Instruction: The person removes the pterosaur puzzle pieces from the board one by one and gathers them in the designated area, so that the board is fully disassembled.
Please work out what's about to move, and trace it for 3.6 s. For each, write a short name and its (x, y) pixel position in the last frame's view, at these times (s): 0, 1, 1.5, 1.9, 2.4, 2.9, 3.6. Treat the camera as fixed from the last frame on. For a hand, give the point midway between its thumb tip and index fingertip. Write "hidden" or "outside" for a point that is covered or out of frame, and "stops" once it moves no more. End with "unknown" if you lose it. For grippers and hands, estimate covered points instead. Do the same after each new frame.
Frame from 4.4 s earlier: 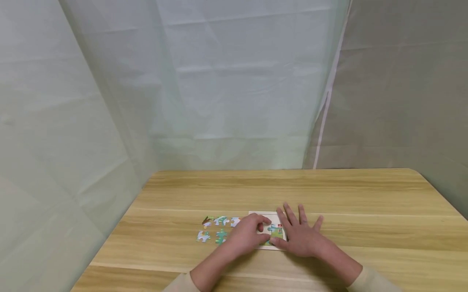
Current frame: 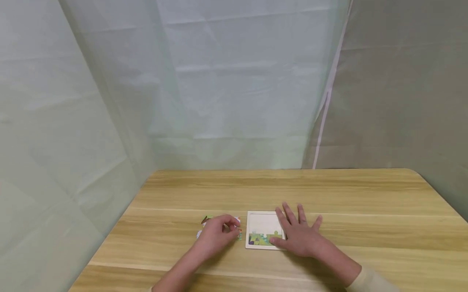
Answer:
green corner puzzle piece with purple patch: (254, 239) (254, 239) (255, 239) (254, 238) (251, 236) (237, 239) hidden
left hand: (231, 231) (248, 241) (248, 240) (247, 235) (242, 229) (229, 232) unknown

